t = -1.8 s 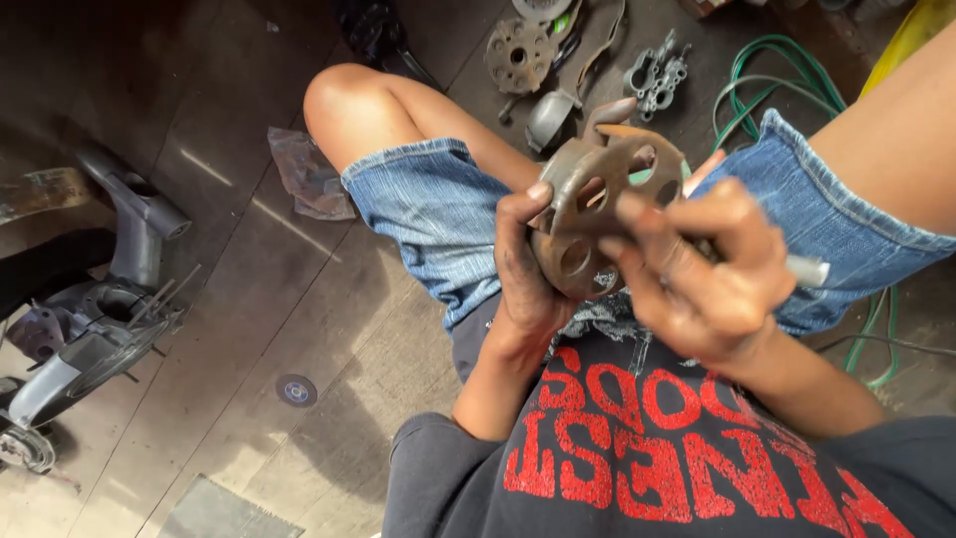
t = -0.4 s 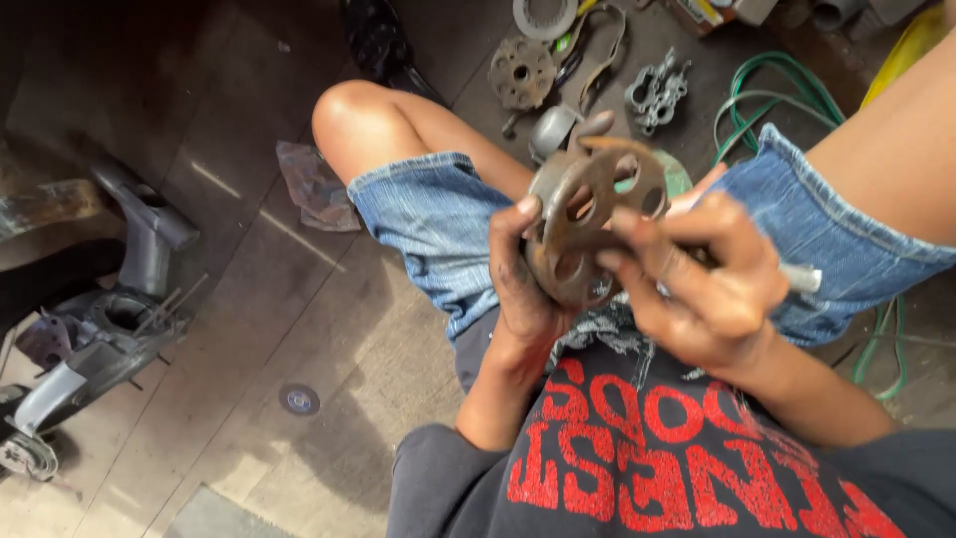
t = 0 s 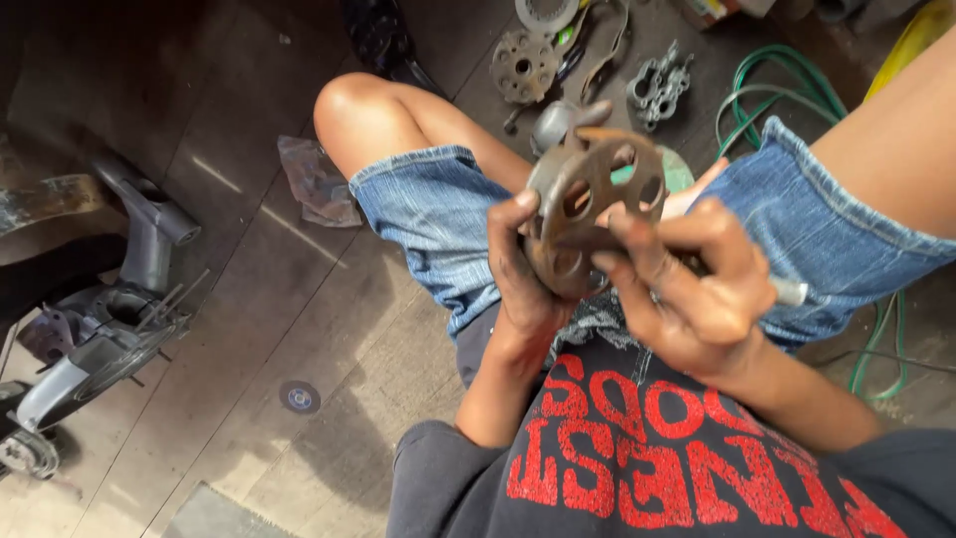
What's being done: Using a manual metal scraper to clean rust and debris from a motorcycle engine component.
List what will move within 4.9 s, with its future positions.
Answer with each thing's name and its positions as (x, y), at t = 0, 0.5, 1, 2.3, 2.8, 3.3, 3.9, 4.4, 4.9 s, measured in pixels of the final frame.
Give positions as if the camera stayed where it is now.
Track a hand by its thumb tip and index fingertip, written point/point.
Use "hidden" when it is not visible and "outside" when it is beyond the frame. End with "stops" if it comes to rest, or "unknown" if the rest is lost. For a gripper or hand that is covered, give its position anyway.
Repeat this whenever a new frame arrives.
rusty round clutch basket with holes: (592, 212) (582, 206) (592, 207) (592, 201) (592, 215) (595, 223) (618, 233) (616, 235) (610, 235)
metal scraper with silver handle: (702, 266) (698, 261) (704, 262) (693, 262) (697, 265) (705, 260) (732, 262) (727, 264) (739, 259)
left hand: (513, 199)/(585, 182) (503, 197)/(573, 185) (510, 198)/(582, 177) (510, 190)/(581, 173) (517, 207)/(582, 188) (516, 207)/(580, 195) (541, 212)/(607, 191) (549, 212)/(612, 199) (536, 212)/(603, 207)
right hand: (608, 237)/(615, 208) (602, 228)/(604, 199) (610, 231)/(614, 200) (606, 238)/(612, 213) (606, 235)/(618, 201) (606, 239)/(611, 218) (633, 244)/(643, 220) (636, 246)/(639, 228) (628, 243)/(636, 223)

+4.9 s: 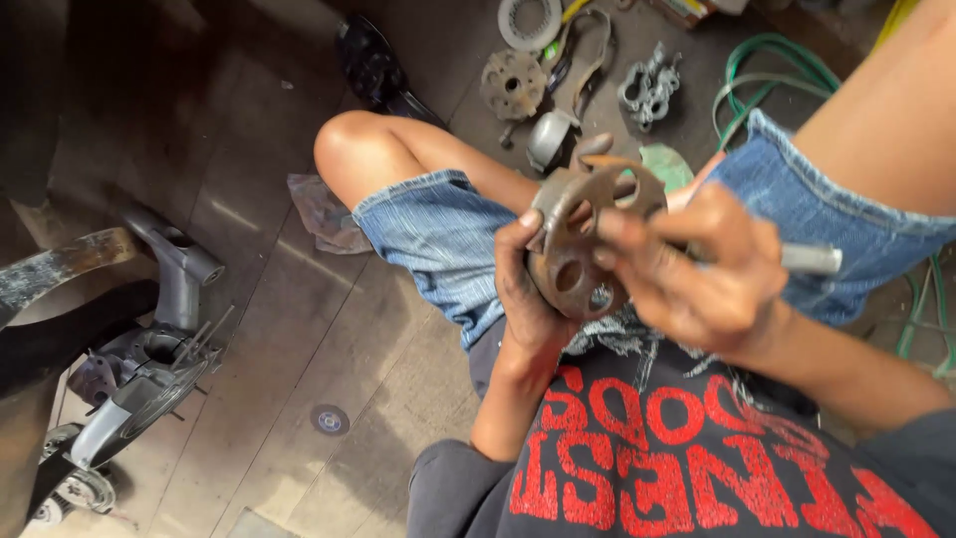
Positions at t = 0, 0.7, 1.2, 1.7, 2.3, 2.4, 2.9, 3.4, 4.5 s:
rusty round clutch basket with holes: (595, 236) (612, 246) (690, 314) (706, 333) (651, 285) (598, 264) (456, 231) (457, 214) (532, 189)
metal scraper with silver handle: (714, 251) (712, 242) (883, 232) (885, 233) (889, 246) (833, 187) (685, 116) (663, 114) (655, 118)
left hand: (517, 221)/(586, 208) (539, 230)/(614, 190) (584, 275)/(667, 259) (600, 298)/(694, 286) (546, 283)/(620, 252) (504, 267)/(569, 220) (367, 250)/(408, 188) (371, 226)/(413, 167) (454, 176)/(505, 90)
right hand: (607, 244)/(606, 226) (664, 263)/(683, 212) (943, 168)/(929, 176) outside/(929, 168) (925, 216)/(934, 159) (856, 141)/(899, 47) (651, 75)/(641, 26) (627, 114)/(641, 65) outside

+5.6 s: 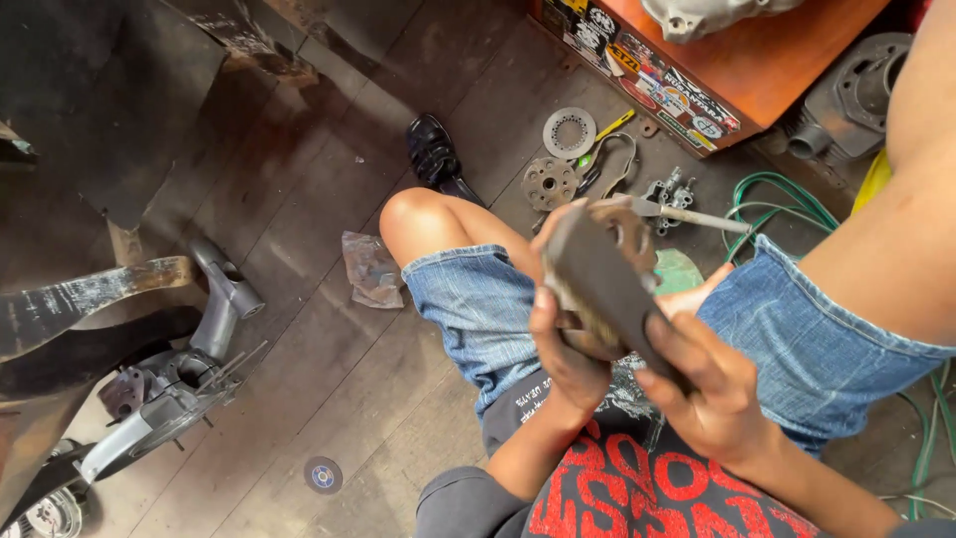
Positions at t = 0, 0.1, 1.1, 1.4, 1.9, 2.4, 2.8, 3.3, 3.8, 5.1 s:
rusty round clutch basket with holes: (609, 272) (579, 263) (652, 278) (612, 268) (640, 328) (671, 343) (607, 311) (624, 314) (637, 319) (587, 313)
metal scraper with silver handle: (678, 214) (678, 214) (678, 214) (678, 214) (678, 214) (678, 214) (678, 214) (678, 214) (678, 214) (764, 330)
wire brush with flat grey handle: (620, 299) (604, 308) (639, 338) (609, 294) (861, 232) (894, 247) (814, 157) (776, 128) (774, 96) (734, 109)
left hand: (538, 293)/(571, 224) (512, 284)/(545, 217) (553, 291)/(614, 223) (531, 301)/(578, 199) (541, 299)/(616, 274) (569, 305)/(646, 289) (546, 306)/(598, 225) (583, 344)/(642, 306) (581, 324)/(645, 259) (503, 325)/(592, 220)
right hand: (640, 383)/(652, 338) (633, 388)/(637, 339) (656, 396)/(669, 370) (640, 362)/(654, 325) (897, 219)/(849, 216) (929, 220)/(888, 224) (809, 174)/(805, 140) (748, 145)/(782, 116) (740, 112)/(815, 57) (721, 357)/(732, 320)

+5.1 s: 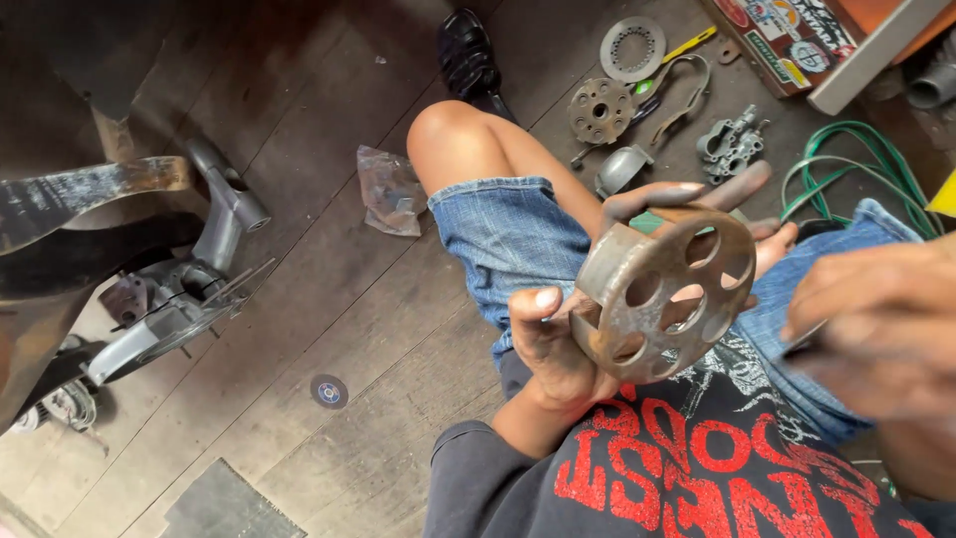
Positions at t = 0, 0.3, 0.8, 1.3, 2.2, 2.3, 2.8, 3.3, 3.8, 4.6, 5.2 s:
rusty round clutch basket with holes: (665, 293) (677, 297) (679, 294) (688, 301) (680, 279) (674, 286) (682, 272) (692, 273) stops
metal scraper with silver handle: (866, 332) (839, 317) (805, 318) (808, 323) (791, 298) (768, 312) (773, 314) (779, 311) (768, 309) (775, 302) (781, 292)
left hand: (562, 296)/(684, 180) (610, 274)/(711, 192) (623, 259)/(708, 213) (636, 263)/(706, 228) (632, 244)/(696, 204) (625, 252)/(699, 206) (629, 241)/(704, 192) (646, 242)/(721, 194) (644, 238)/(717, 194) (646, 244)/(719, 202) (649, 242)/(716, 195)
right hand: (794, 351)/(838, 319) (703, 338)/(684, 342) (693, 330)/(668, 325) (701, 319)/(682, 306) (694, 280)/(694, 275) (678, 296)/(681, 294) (682, 295)/(689, 285) (682, 297)/(695, 291) (682, 295)/(686, 290) (689, 288)/(693, 286) (685, 287)/(698, 281)

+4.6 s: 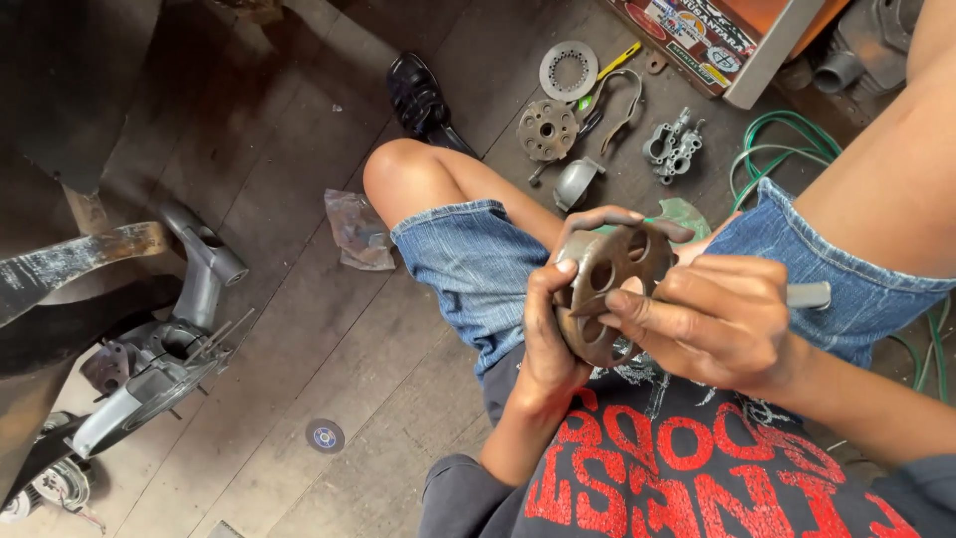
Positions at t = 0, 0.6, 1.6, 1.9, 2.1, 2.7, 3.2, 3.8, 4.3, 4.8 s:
rusty round clutch basket with holes: (612, 291) (611, 285) (592, 275) (596, 273) (595, 273) (595, 279) (589, 279) (578, 279) (577, 278) (584, 272)
metal scraper with silver handle: (702, 302) (705, 291) (687, 284) (676, 317) (678, 321) (693, 313) (687, 308) (670, 324) (662, 336) (668, 320)
left hand: (562, 266)/(627, 217) (566, 264)/(624, 211) (549, 276)/(591, 201) (549, 283)/(598, 200) (546, 277)/(596, 197) (544, 286)/(593, 209) (539, 280)/(583, 205) (526, 284)/(571, 207) (528, 285)/(574, 209) (532, 278)/(568, 220)
right hand: (618, 299)/(614, 299) (616, 299)/(620, 293) (621, 296)/(646, 274) (619, 320)/(642, 300) (613, 322)/(636, 305) (614, 317)/(627, 293) (610, 316)/(620, 292) (601, 320)/(614, 303) (595, 333)/(607, 317) (603, 322)/(618, 295)

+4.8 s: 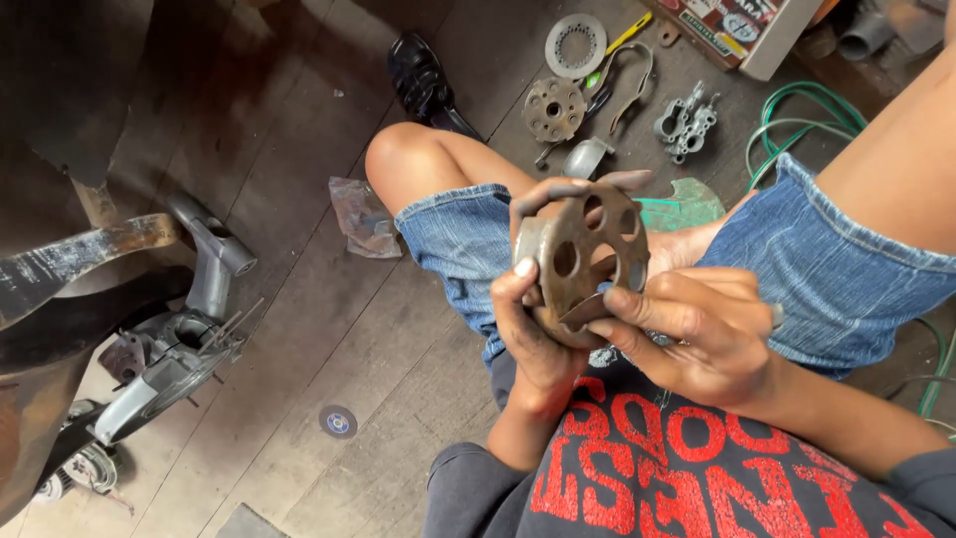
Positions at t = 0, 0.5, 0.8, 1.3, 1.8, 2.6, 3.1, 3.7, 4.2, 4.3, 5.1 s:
rusty round clutch basket with holes: (583, 263) (585, 246) (604, 247) (650, 275) (675, 263) (618, 282) (616, 287) (620, 288) (624, 289) (616, 292) (603, 288)
metal scraper with silver handle: (672, 311) (708, 283) (754, 313) (816, 281) (811, 283) (764, 284) (749, 289) (747, 253) (733, 272) (736, 281) (723, 277)
left hand: (527, 271)/(565, 209) (552, 293)/(572, 273) (577, 356)/(516, 232) (525, 254)/(617, 171) (676, 368)/(647, 168) (695, 376)/(572, 208) (701, 363)/(548, 222) (699, 352)/(535, 228) (714, 360)/(553, 226) (708, 353)/(549, 227) (694, 344)/(534, 227)
right hand: (604, 314)/(619, 286) (609, 343)/(678, 228) (653, 307)/(738, 254) (727, 324)/(786, 265) (750, 308)/(770, 257) (725, 300)/(756, 251) (716, 303)/(752, 254) (718, 285)/(759, 229) (702, 291)/(737, 234) (701, 296)/(739, 242) (694, 288)/(732, 228)

